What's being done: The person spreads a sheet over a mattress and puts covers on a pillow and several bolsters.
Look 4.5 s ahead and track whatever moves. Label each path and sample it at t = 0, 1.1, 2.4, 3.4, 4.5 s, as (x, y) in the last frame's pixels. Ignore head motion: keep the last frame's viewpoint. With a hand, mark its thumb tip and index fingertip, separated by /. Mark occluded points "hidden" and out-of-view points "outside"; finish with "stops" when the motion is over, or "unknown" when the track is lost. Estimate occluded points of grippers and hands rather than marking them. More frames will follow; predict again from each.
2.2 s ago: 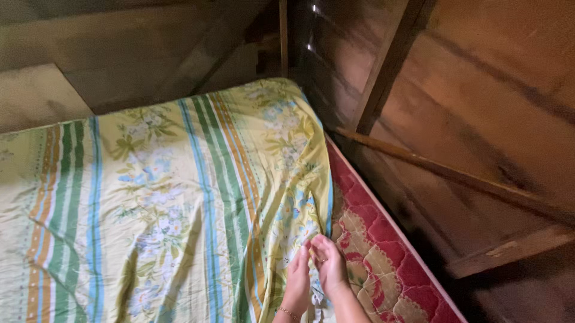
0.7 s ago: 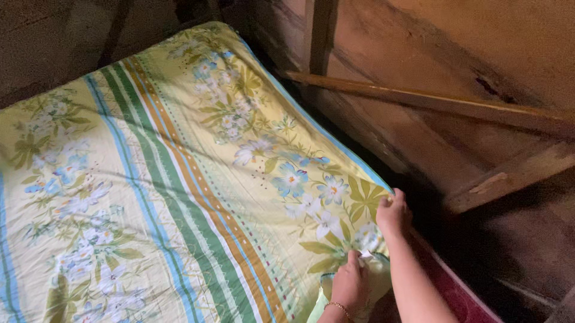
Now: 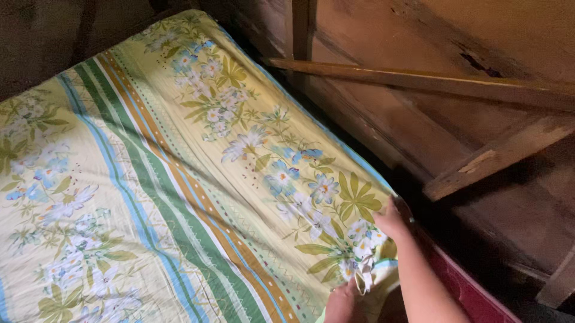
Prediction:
yellow-green floral striped bed sheet: (162, 188) (156, 195) (152, 237) (185, 239) (255, 210)
left hand: (353, 287)/(356, 274) outside/(332, 302) outside outside outside
right hand: (374, 211)/(391, 192) (386, 245)/(396, 234) outside/(363, 312) (407, 309)/(431, 290) (493, 309)/(500, 299)

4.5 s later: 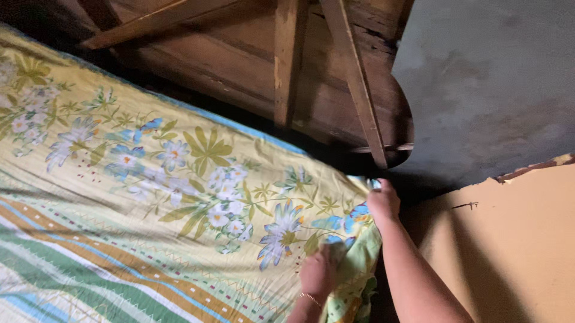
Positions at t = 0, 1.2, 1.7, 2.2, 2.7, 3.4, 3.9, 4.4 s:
yellow-green floral striped bed sheet: (153, 206) (224, 191) (230, 192) (231, 192) (220, 192) (168, 219) (147, 240) (139, 261)
left hand: (333, 255)/(326, 244) (412, 274)/(412, 258) (405, 257)/(410, 248) (386, 248)/(376, 229) (376, 302)/(364, 301) outside outside outside
right hand: (374, 187)/(377, 179) (393, 203)/(422, 187) (422, 192)/(424, 190) (418, 187)/(418, 186) (411, 191)/(416, 185) (384, 244)/(392, 240) (369, 274)/(375, 269) (358, 297)/(369, 292)

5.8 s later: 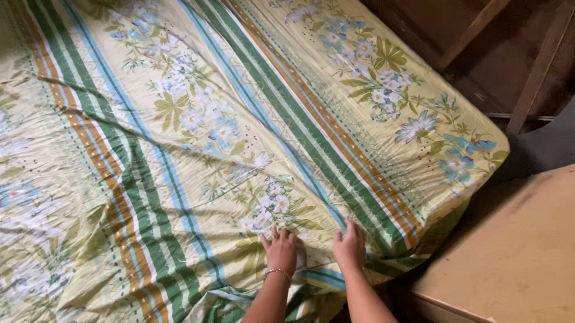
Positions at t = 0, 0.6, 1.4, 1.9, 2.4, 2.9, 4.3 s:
yellow-green floral striped bed sheet: (211, 157) (212, 163) (136, 192) (92, 209) (67, 207) (47, 210) outside
left hand: (289, 245)/(291, 235) (282, 258)/(278, 250) (221, 293)/(224, 278) (140, 309)/(136, 291) (95, 319)/(89, 301) outside/(53, 313) outside
right hand: (338, 233)/(348, 221) (327, 256)/(325, 254) (269, 273)/(270, 263) (199, 275)/(202, 262) (150, 284)/(154, 266) (123, 274)/(131, 254) outside

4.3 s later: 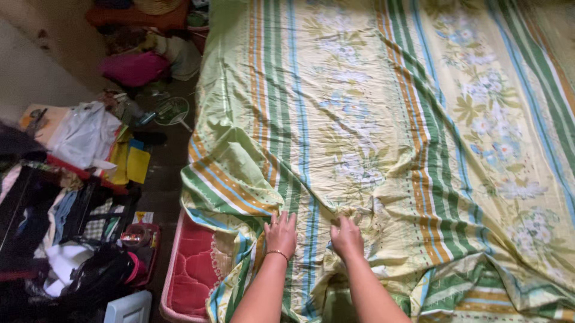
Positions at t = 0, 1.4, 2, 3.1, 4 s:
yellow-green floral striped bed sheet: (382, 139) (355, 162) (345, 174) (332, 170) (353, 177)
left hand: (296, 233)/(294, 214) (235, 247)/(243, 239) (202, 242)/(203, 242) (173, 250)/(169, 244) (176, 251)/(169, 241)
right hand: (333, 227)/(340, 219) (265, 264)/(277, 250) (233, 282)/(240, 269) (156, 308)/(164, 301) (242, 314)/(251, 297)

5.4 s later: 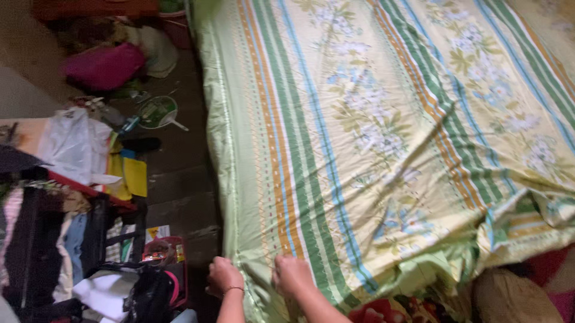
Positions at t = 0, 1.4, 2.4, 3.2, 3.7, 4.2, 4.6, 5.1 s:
yellow-green floral striped bed sheet: (386, 130) (360, 107) (357, 95) (349, 89) (359, 91) (369, 91) (381, 103) (396, 117)
left hand: (226, 261)/(227, 262) (214, 153)/(216, 155) (203, 117)/(202, 117) (206, 99)/(209, 109) (232, 119)/(218, 114) (264, 198)/(253, 181) (290, 242)/(283, 218) (374, 253)/(372, 237)
right hand: (275, 270)/(281, 268) (232, 196)/(235, 194) (255, 169)/(266, 150) (267, 167)/(271, 161) (261, 168)/(272, 151) (281, 191)/(292, 178) (343, 230)/(354, 221) (420, 260)/(420, 240)

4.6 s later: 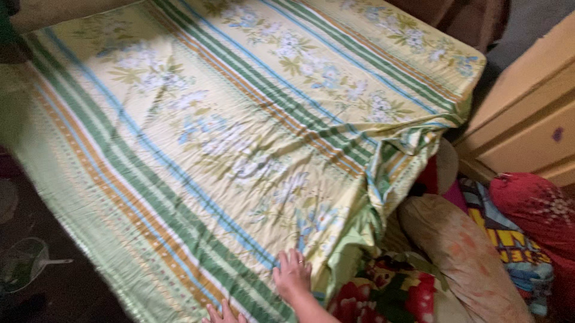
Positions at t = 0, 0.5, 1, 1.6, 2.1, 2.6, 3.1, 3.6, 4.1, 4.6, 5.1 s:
yellow-green floral striped bed sheet: (243, 126) (262, 132) (276, 146) (274, 150) (283, 157) (283, 160) (294, 164) (288, 170) (279, 183) (277, 179) (287, 164)
left hand: (242, 310)/(221, 292) (320, 267)/(309, 253) (327, 279)/(327, 274) (335, 303)/(335, 302) (323, 276)/(321, 274) (315, 310)/(311, 298) outside outside outside outside outside
right hand: (276, 270)/(282, 253) (359, 245)/(349, 226) (367, 239)/(358, 233) (383, 272)/(378, 273) (361, 235)/(363, 239) (356, 254)/(357, 255) outside/(310, 307) outside outside outside outside

